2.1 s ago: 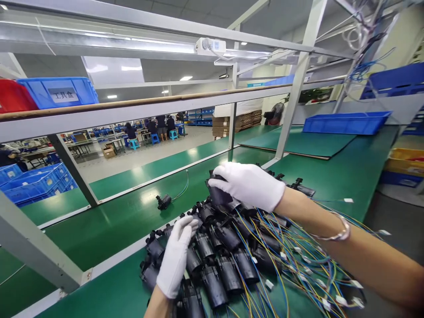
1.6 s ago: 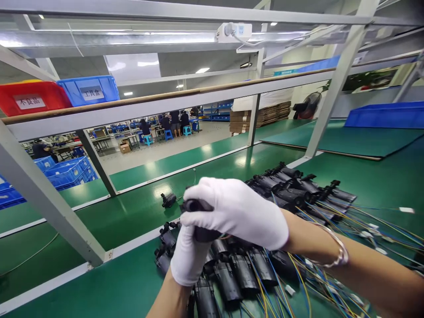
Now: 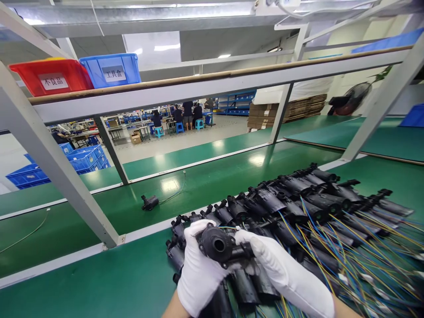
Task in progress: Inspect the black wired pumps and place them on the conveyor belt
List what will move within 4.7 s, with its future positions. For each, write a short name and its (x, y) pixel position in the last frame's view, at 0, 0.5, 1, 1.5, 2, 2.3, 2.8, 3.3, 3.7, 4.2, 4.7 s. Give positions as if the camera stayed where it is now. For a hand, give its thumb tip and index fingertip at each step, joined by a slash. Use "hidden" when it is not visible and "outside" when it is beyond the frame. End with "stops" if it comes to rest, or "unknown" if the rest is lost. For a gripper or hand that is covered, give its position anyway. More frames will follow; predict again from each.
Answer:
black pump with colored wires: (219, 246) (217, 242) (226, 243) (251, 148) (220, 178) (223, 180) (155, 202) stops
black pump with colored wires: hidden hidden hidden hidden hidden hidden hidden (224, 237) (213, 245) (219, 245) (224, 241)
left hand: (240, 260)/(206, 228) (233, 255)/(205, 227) (198, 234)/(178, 204) (174, 213)/(159, 199) (171, 207)/(160, 199) (177, 208)/(167, 200) (221, 225)/(211, 215) (203, 221)/(249, 238) (190, 233)/(238, 244) (230, 251)/(209, 220) (234, 254)/(212, 222)
right hand: (247, 239)/(243, 264) (244, 232)/(238, 259) (245, 262)/(237, 256) (261, 143)/(254, 155) (216, 175)/(218, 172) (226, 185)/(230, 183) (271, 220)/(264, 218) (232, 208)/(223, 205) (251, 232)/(243, 239) (263, 249)/(245, 263) (249, 228)/(244, 253)

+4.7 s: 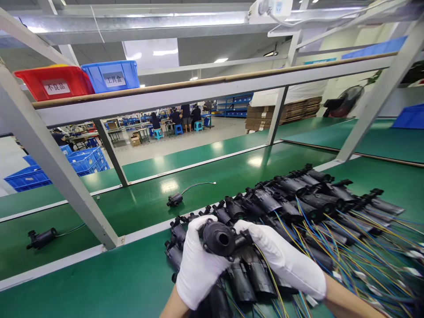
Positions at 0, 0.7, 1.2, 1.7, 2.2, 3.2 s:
black pump with colored wires: (220, 239) (219, 237) (245, 226) (249, 133) (239, 175) (220, 183)
left hand: (230, 251)/(209, 221) (233, 252)/(208, 221) (187, 223)/(170, 200) (177, 212)/(164, 199) (179, 210)/(169, 202) (210, 234)/(206, 215)
right hand: (243, 226)/(239, 250) (233, 231)/(238, 247) (260, 218)/(254, 234) (250, 132)/(251, 136) (232, 170)/(232, 168) (252, 196)/(252, 189)

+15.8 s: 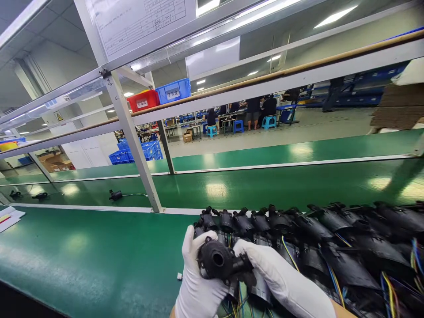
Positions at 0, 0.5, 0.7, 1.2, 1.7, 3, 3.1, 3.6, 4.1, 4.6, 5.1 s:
black pump with colored wires: (219, 261) (221, 272) (243, 224) (234, 146) (218, 183) (189, 200) stops
black pump with colored wires: hidden hidden hidden hidden hidden (224, 244) (221, 244) (209, 258) (215, 262) (222, 265) (220, 259)
left hand: (226, 268)/(189, 229) (210, 256)/(183, 222) (179, 229)/(165, 214) (185, 237)/(178, 229) (185, 237)/(179, 229) (205, 249)/(217, 244) (205, 248)/(227, 245) (192, 246)/(222, 246) unknown
right hand: (241, 247)/(245, 273) (250, 286)/(244, 284) (263, 224)/(257, 244) (235, 148)/(240, 153) (216, 194)/(219, 191) (226, 262)/(216, 220) (223, 260)/(214, 216) (226, 276)/(214, 232) (255, 250)/(245, 269) (251, 250)/(247, 273) (245, 243)/(243, 267)

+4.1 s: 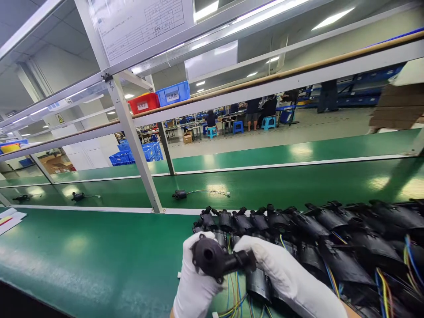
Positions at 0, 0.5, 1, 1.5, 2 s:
right hand: (251, 245)/(242, 265) (247, 245)/(244, 269) (242, 239)/(240, 263) (237, 237)/(236, 259) (236, 235)/(236, 257)

